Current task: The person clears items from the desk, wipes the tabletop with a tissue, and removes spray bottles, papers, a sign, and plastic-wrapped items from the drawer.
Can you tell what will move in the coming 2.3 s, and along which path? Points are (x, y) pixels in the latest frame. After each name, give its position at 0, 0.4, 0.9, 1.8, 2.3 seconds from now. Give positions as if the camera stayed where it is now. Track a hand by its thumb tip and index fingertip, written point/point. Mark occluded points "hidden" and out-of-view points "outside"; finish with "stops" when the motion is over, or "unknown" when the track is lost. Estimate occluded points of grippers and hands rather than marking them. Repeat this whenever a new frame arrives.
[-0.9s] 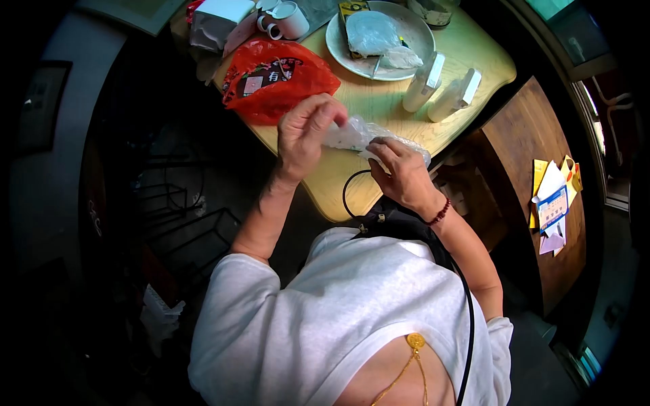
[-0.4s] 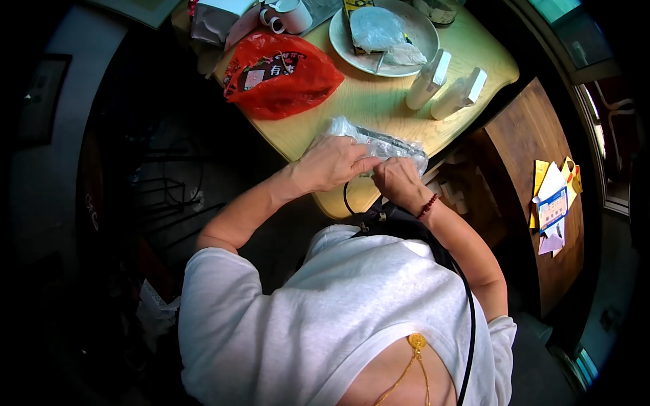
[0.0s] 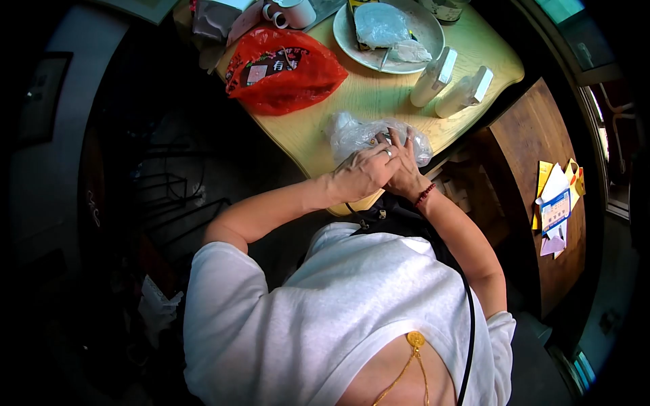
clear plastic bag: (374, 139) (376, 144) (361, 135) (365, 137) (370, 127)
left hand: (388, 171)/(390, 158) (352, 146)/(355, 141) (339, 146)/(337, 127) (362, 123)/(352, 103) (349, 112)/(343, 100)
right hand: (370, 168)/(372, 150) (388, 165)/(395, 166) (367, 140)/(365, 136) (376, 145)/(374, 133) (379, 143)/(378, 128)

